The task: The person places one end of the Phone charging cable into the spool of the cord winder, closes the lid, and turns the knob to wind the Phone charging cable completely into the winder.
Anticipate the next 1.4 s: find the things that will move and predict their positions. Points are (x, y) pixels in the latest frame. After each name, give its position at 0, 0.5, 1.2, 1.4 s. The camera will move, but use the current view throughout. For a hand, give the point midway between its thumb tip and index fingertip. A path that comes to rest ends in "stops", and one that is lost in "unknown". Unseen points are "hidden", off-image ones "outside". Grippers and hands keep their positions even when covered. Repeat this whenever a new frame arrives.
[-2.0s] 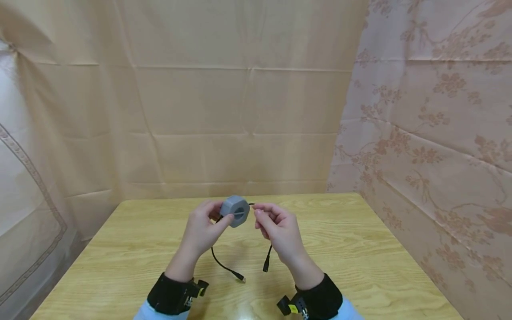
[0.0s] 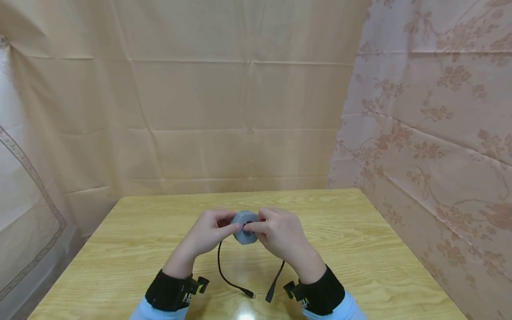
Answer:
gray hexagonal cord winder: (246, 228) (246, 219) (249, 212) (250, 210)
black phone charging cable: (219, 266) (224, 259) (233, 258) (236, 253)
right hand: (249, 229) (249, 223) (259, 222) (260, 220)

